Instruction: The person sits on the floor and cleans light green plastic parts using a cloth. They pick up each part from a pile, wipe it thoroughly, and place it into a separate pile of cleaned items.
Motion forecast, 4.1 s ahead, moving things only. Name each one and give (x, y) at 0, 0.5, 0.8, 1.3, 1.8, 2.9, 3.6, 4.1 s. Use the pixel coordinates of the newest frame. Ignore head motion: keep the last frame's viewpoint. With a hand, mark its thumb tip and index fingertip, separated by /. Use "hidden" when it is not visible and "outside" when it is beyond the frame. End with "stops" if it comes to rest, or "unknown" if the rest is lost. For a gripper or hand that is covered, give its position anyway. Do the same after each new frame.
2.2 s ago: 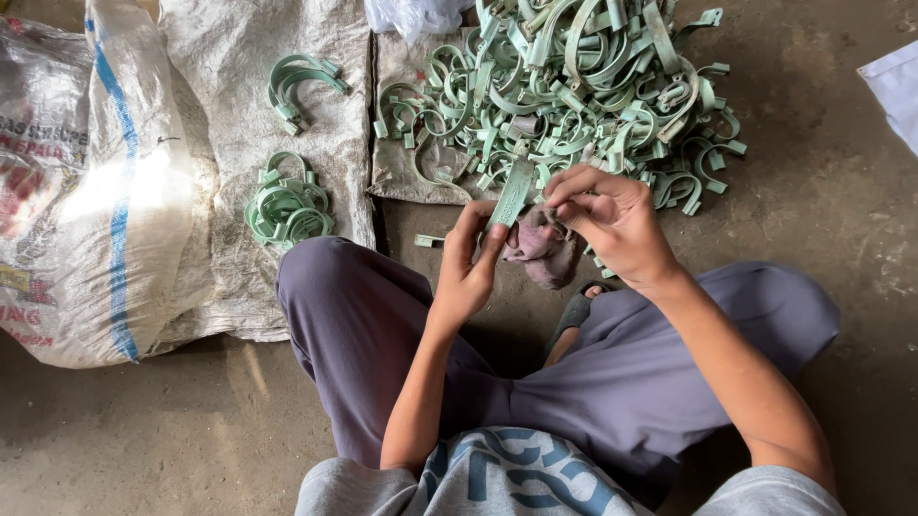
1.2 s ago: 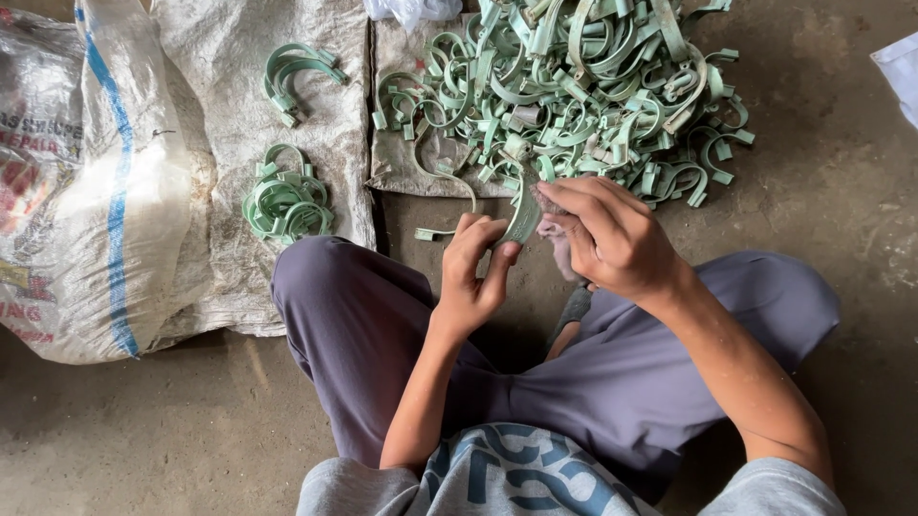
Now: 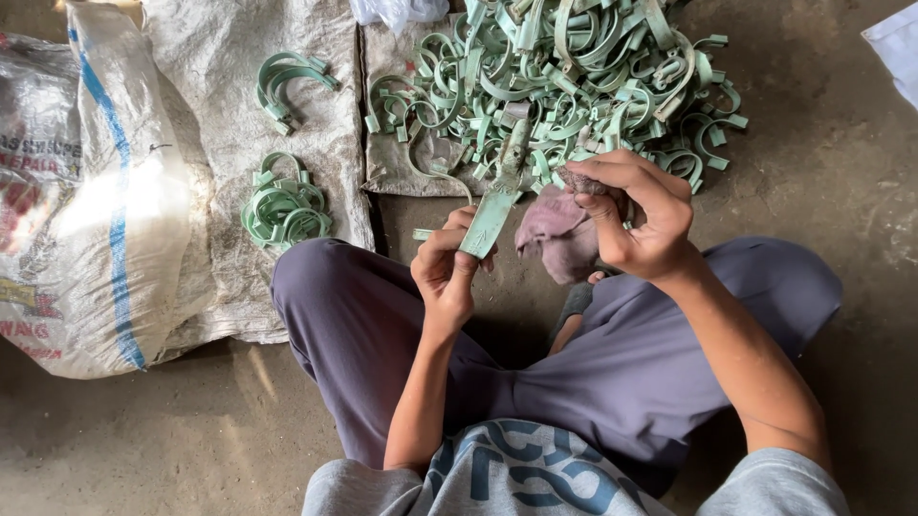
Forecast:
pink cleaning cloth: (564, 232) (567, 245) (550, 254) (562, 244) (547, 228) (554, 210) stops
light green curved plastic clamp: (496, 205) (529, 223) (533, 209) (531, 191) (506, 187) (510, 190) (515, 182) (520, 183)
left hand: (470, 253)/(488, 251) (492, 264)/(505, 255) (493, 241)/(508, 240) (523, 238)/(519, 221) (504, 219)/(504, 214) (502, 208)/(500, 205) (489, 221)/(501, 212) (488, 216)/(505, 209)
right hand: (574, 185)/(567, 169) (567, 194)/(569, 177) (564, 205)/(560, 197) (537, 201)/(544, 202) (548, 184)/(538, 167) (549, 157)/(557, 146) (536, 150)/(539, 132) (537, 153)/(537, 140)

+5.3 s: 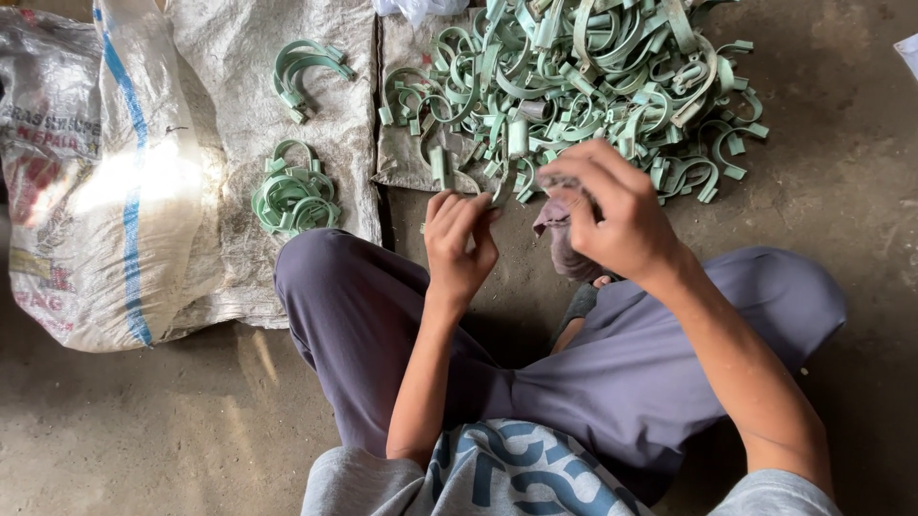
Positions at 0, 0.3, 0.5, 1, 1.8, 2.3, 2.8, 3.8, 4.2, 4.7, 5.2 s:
pink cleaning cloth: (565, 234) (554, 226) (557, 230) (546, 210) (571, 205) (523, 236) (527, 230) (529, 262) (525, 244) (546, 249) (541, 246)
light green curved plastic clamp: (505, 175) (513, 184) (509, 185) (505, 187) (468, 176) (482, 181) (484, 186) (489, 191) (493, 186) (497, 194) (465, 176)
left hand: (492, 204)/(495, 206) (501, 210)/(512, 207) (497, 208)/(510, 211) (505, 212)/(510, 200) (449, 207)/(465, 197) (471, 209)/(485, 206) (476, 216)/(487, 216) (486, 217)/(490, 220) (491, 216)/(491, 217) (480, 217)/(493, 215) (445, 213)/(463, 193)
right hand: (547, 182)/(542, 173) (559, 159)/(557, 143) (549, 155)/(547, 140) (555, 148)/(548, 135) (587, 108)/(584, 99) (517, 146)/(529, 140) (522, 146)/(527, 137) (523, 187)/(523, 182) (512, 194)/(520, 192) (535, 171)/(539, 168) (540, 181)/(546, 175)

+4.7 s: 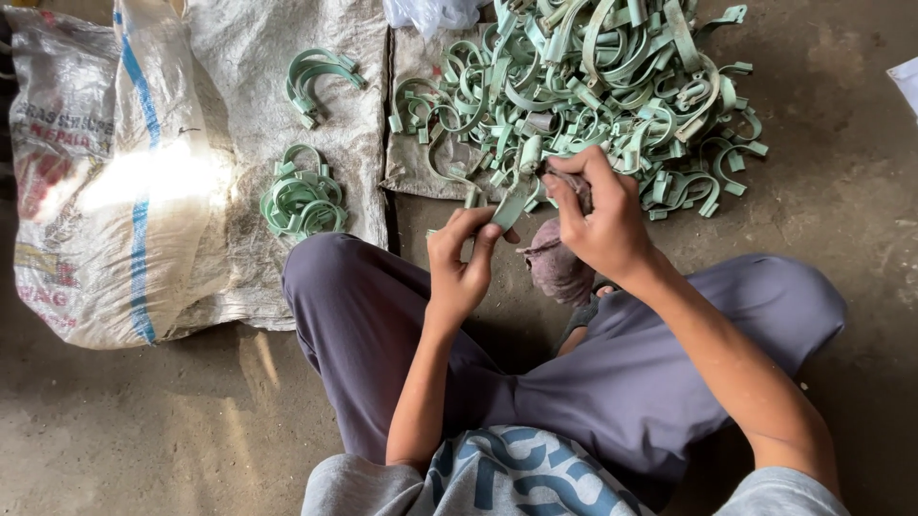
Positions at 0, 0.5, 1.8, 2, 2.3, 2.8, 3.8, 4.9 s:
pink cleaning cloth: (559, 254) (555, 250) (592, 244) (581, 234) (551, 265) (548, 237) (523, 242) (546, 234)
light green curved plastic clamp: (514, 199) (481, 181) (537, 183) (538, 174) (533, 169) (517, 155) (500, 160) (505, 175)
left hand: (497, 221)/(509, 219) (461, 217)/(479, 198) (550, 251)/(539, 233) (544, 244)/(535, 227) (533, 235)/(534, 223) (517, 228)/(517, 212) (488, 226)/(502, 219) (490, 220)/(506, 228)
right hand: (550, 178)/(555, 175) (556, 187)/(562, 181) (573, 164)/(581, 137) (564, 186)/(595, 147) (551, 210)/(537, 196) (525, 198)/(516, 183) (502, 192)/(494, 185) (520, 166)/(508, 162)

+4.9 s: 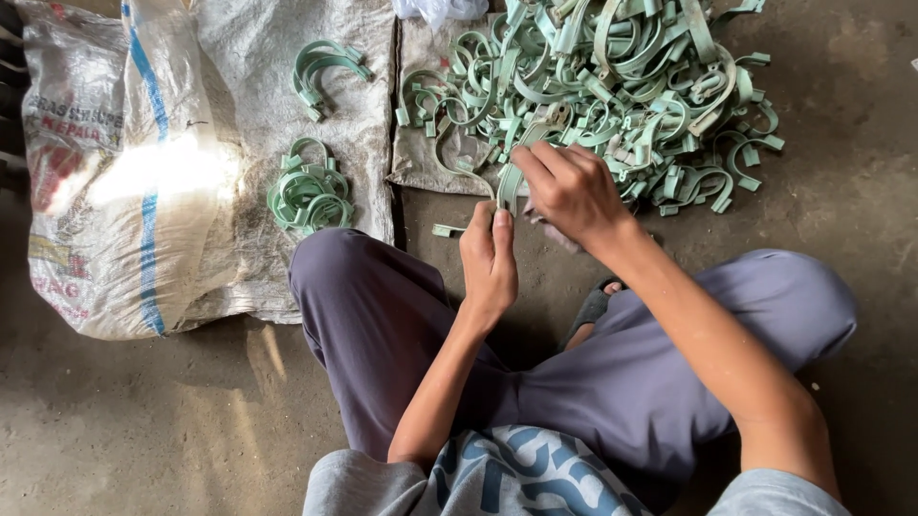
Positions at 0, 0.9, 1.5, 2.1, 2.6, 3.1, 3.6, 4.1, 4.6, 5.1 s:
pink cleaning cloth: (554, 229) (543, 221) (544, 232) (545, 245) (587, 214) (611, 197) (518, 290) (511, 245) (571, 241) (654, 277)
light green curved plastic clamp: (512, 169) (510, 173) (513, 173) (515, 210) (534, 202) (513, 222) (469, 204) (459, 167) (237, 129) (122, 134)
left hand: (496, 215)/(513, 223) (500, 212)/(510, 228) (496, 215)/(502, 234) (503, 224)/(512, 195) (546, 242)/(534, 240) (515, 254)/(512, 262) (454, 231)/(467, 232) (459, 210)/(440, 177) (253, 164)/(259, 158) (158, 139)/(145, 131)
right hand: (528, 160)/(515, 156) (528, 160)/(518, 155) (537, 171)/(526, 164) (529, 181)/(523, 169) (586, 143)/(570, 136) (621, 108)/(618, 103) (489, 167)/(489, 189) (481, 129)/(477, 144) (562, 142)/(550, 154) (662, 160)/(644, 168)

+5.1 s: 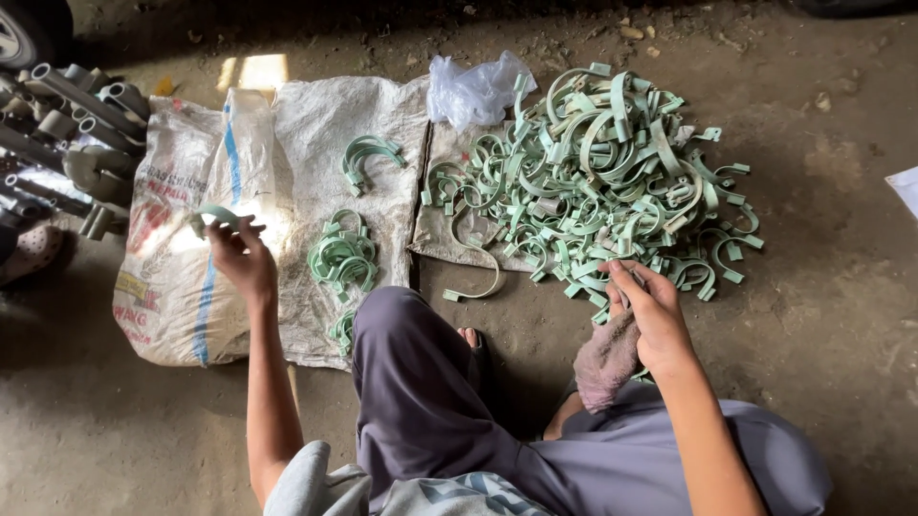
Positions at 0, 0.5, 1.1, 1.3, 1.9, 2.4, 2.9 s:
pink cleaning cloth: (607, 355) (574, 336) (571, 326) (575, 324) (576, 315) (600, 303) (622, 275)
light green curved plastic clamp: (219, 215) (317, 282) hidden hidden hidden hidden hidden
left hand: (242, 219)/(235, 213) (337, 294)/(332, 289) (372, 306)/(369, 320) (411, 338)/(406, 334) (450, 310)/(455, 292) (466, 234)/(473, 212) (571, 170)/(548, 153)
right hand: (612, 264)/(601, 268) (586, 264)/(577, 267) (602, 268)/(593, 275) (606, 265)/(598, 272) (613, 264)/(604, 268) (636, 258)/(633, 248) (637, 229)/(640, 221)

